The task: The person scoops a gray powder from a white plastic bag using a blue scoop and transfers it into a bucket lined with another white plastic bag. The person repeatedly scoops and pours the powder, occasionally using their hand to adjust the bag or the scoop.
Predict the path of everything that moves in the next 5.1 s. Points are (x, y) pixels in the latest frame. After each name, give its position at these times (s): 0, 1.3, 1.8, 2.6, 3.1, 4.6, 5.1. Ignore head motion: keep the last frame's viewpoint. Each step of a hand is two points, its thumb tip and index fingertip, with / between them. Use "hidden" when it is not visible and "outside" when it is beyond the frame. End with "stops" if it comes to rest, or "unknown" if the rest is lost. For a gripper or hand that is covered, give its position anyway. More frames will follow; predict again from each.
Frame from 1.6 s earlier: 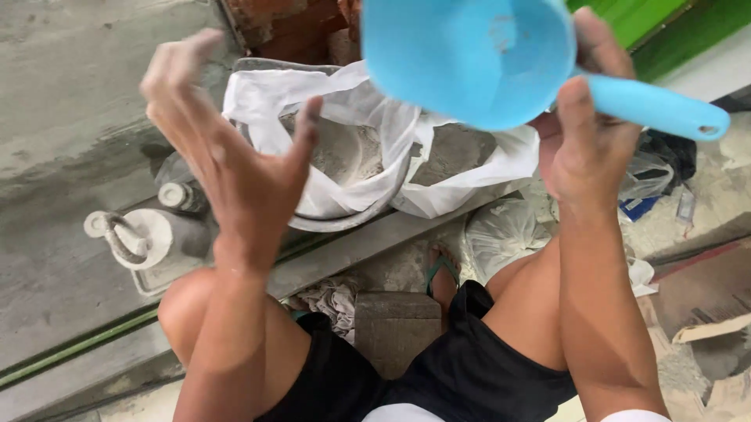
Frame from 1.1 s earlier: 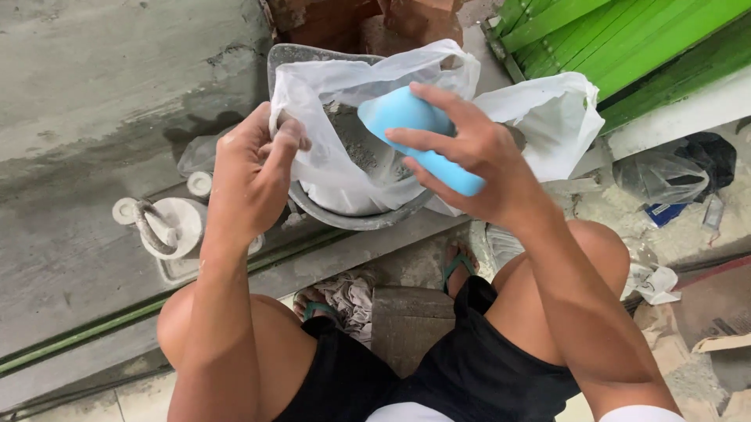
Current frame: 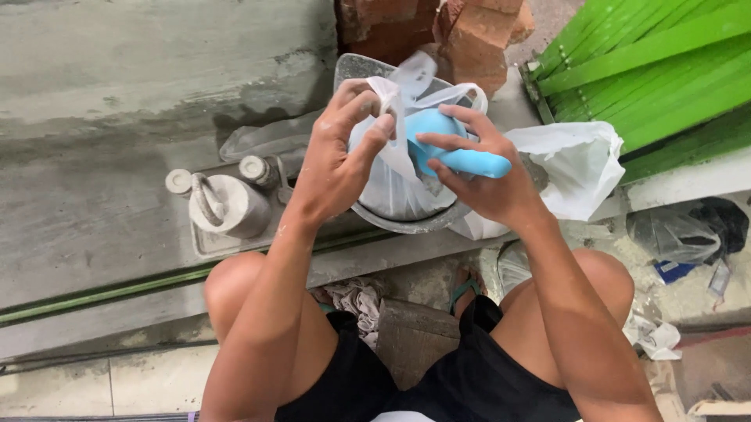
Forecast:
blue plastic scoop: (444, 141) (458, 142) (489, 134) (602, 131) (660, 155) (566, 170) (652, 102)
large white plastic bag of powder: (399, 158) (405, 166) (404, 167) (420, 151) stops
small white plastic bag of powder: (561, 170) (561, 170) (561, 170) (554, 195) (535, 186) (550, 178) (555, 182)
left hand: (389, 116)/(389, 139) (406, 117)/(407, 139) (368, 89)/(371, 123) (557, 229)/(557, 211) (502, 215)/(497, 192) (507, 218)/(513, 210) (472, 119)/(483, 110)
right hand: (433, 163)/(420, 141) (480, 136)/(473, 119) (551, 132)/(531, 114) (687, 156)/(657, 128) outside/(720, 157) (563, 175)/(564, 153) (721, 121)/(724, 89)

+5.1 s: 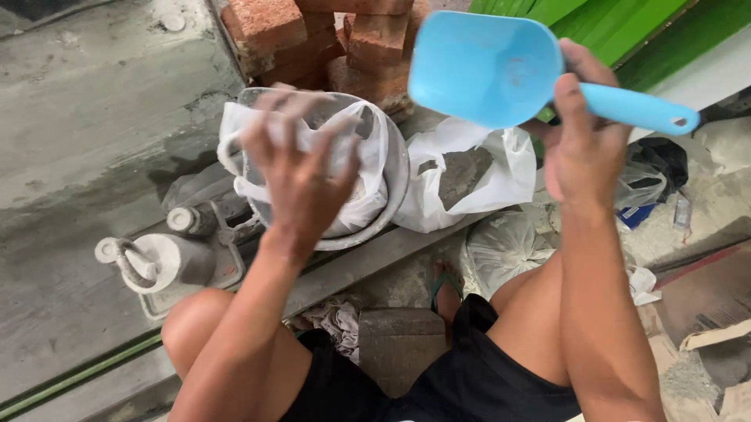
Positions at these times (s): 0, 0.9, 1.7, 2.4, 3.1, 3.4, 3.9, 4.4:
blue plastic scoop: (510, 76) (333, 184) (343, 219) (354, 156) (332, 173) (339, 157) (335, 154) (319, 170)
large white plastic bag of powder: (334, 170) (296, 183) (334, 182) (325, 171) (319, 161) (323, 165) (317, 167) (321, 160)
left hand: (355, 129)/(355, 120) (230, 120)/(255, 133) (329, 147)/(332, 149) (329, 127)/(290, 65) (260, 130)/(264, 133) (257, 125)/(264, 133) (247, 128)/(262, 119) (260, 125)/(281, 105)
right hand: (567, 82)/(569, 50) (334, 211)/(307, 191) (348, 246)/(322, 237) (351, 183)/(332, 161) (338, 199)/(317, 193) (349, 189)/(324, 175) (334, 177)/(317, 158) (328, 171)/(320, 147)

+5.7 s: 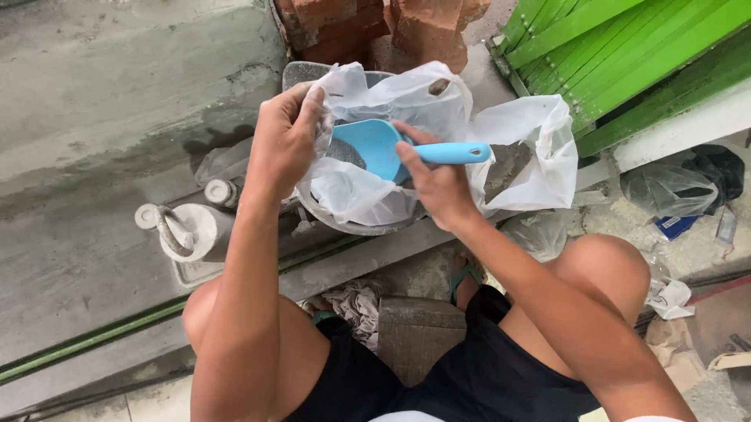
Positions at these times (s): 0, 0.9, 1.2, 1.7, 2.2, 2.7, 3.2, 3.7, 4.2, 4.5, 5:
blue plastic scoop: (381, 149) (493, 111) (622, 109) (584, 168) (506, 155) (520, 140) (624, 97) (457, 122) (372, 152) (366, 151) (386, 131)
large white plastic bag of powder: (378, 143) (375, 159) (361, 140) (361, 140) (361, 140) (361, 140) (361, 140) (361, 140) (350, 148) (362, 138) (358, 146)
small white plastic bag of powder: (522, 156) (522, 156) (522, 156) (521, 160) (542, 161) (521, 159) (508, 168) stops
left hand: (322, 88)/(328, 122) (317, 56)/(325, 39) (469, 117)/(490, 91) (479, 188)/(495, 151) (477, 157)/(497, 112) (474, 161)/(498, 128) (462, 127)/(480, 114) (319, 122)/(293, 134) (280, 127)/(297, 119) (309, 127)/(322, 110) (291, 116)/(300, 94)
right hand: (401, 144)/(395, 123) (589, 114)/(552, 85) (727, 133)/(684, 100) (662, 171)/(646, 158) (496, 174)/(492, 144) (510, 155)/(507, 132) (707, 86)/(692, 56) (502, 133)/(486, 90) (372, 160)/(364, 137) (382, 145)/(378, 126) (431, 120)/(423, 104)

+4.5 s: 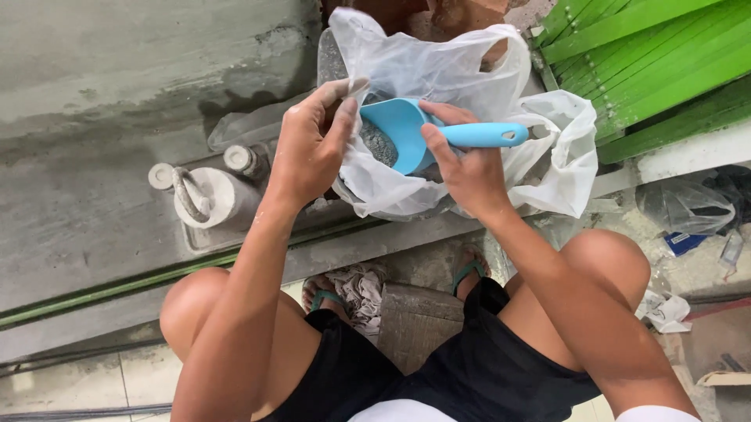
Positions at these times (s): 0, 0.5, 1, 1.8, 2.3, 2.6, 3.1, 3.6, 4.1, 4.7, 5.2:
blue plastic scoop: (407, 132) (429, 113) (495, 96) (688, 124) (597, 159) (551, 157) (732, 100) (494, 121) (415, 126) (437, 117) (423, 132)
large white plastic bag of powder: (405, 117) (397, 126) (397, 116) (397, 116) (397, 116) (397, 116) (397, 116) (397, 116) (398, 131) (391, 126) (390, 117)
small white plastic bag of powder: (549, 155) (549, 155) (549, 155) (549, 155) (575, 167) (586, 159) (558, 159) stops
left hand: (356, 99)/(368, 82) (336, 86)/(345, 63) (334, 75)/(326, 45) (555, 144)/(560, 94) (537, 153)/(557, 112) (533, 157)/(566, 111) (543, 110)/(554, 94) (379, 97)/(310, 20) (336, 87)/(352, 98) (340, 55)/(334, 98) (339, 72)/(355, 104)
right hand: (428, 128)/(422, 106) (482, 106)/(471, 88) (586, 103)/(557, 76) outside (633, 155)/(626, 138) (539, 173)/(538, 149) outside (512, 164)/(510, 113) (406, 156)/(394, 129) (464, 109)/(455, 85) (450, 123)/(442, 103)

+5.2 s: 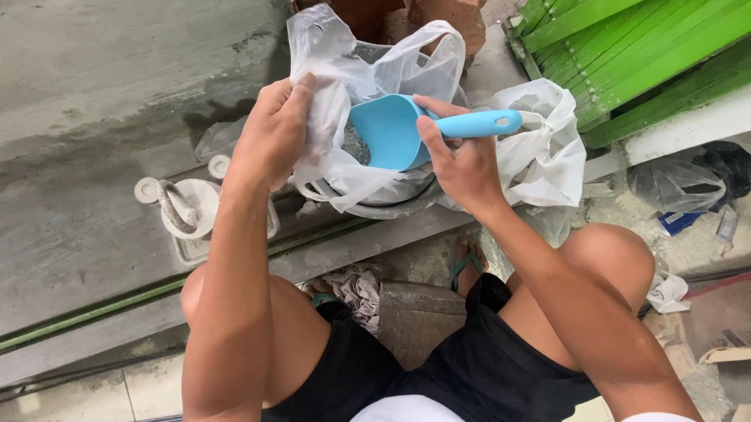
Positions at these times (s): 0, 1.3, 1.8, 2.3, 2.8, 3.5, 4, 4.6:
blue plastic scoop: (399, 130) (445, 87) (444, 97) (416, 142) (407, 137) (404, 133) (404, 131) (412, 126)
large white plastic bag of powder: (364, 117) (364, 108) (373, 111) (382, 117) stops
left hand: (309, 76)/(329, 107) (421, 180)/(401, 156) (419, 185)/(412, 192) (357, 141)/(283, 87) (332, 118)/(335, 149) (350, 115)/(333, 150) (347, 114)/(335, 149) (339, 115)/(340, 134)
right hand: (423, 119)/(416, 100) (474, 92)/(470, 56) (472, 99)/(465, 63) (419, 153)/(410, 128) (430, 128)/(423, 107) (426, 122)/(422, 104) (434, 119)/(428, 100) (444, 111)/(438, 96)

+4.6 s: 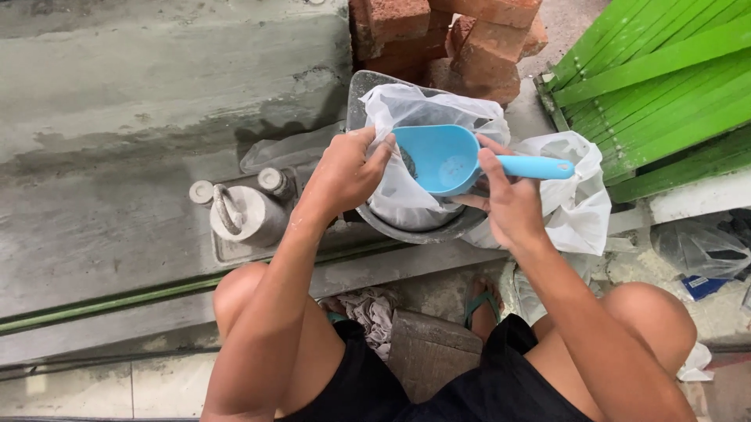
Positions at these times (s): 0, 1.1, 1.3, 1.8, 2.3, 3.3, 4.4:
blue plastic scoop: (448, 159) (501, 138) (538, 130) (699, 160) (613, 195) (715, 128) (437, 149)
large white plastic bag of powder: (422, 150) (416, 159) (416, 159) (416, 159) (416, 159) (416, 159) (407, 142)
left hand: (385, 143)/(381, 159) (385, 106)/(360, 97) (406, 89)/(398, 60) (574, 187)/(573, 143) (548, 178)/(565, 139) (556, 178)/(556, 145) (353, 121)/(358, 78)
right hand: (481, 149)/(475, 136) (583, 145)/(555, 123) (638, 146)/(602, 124) outside (653, 202)/(657, 186) (750, 153)/outside (451, 182)/(437, 154)

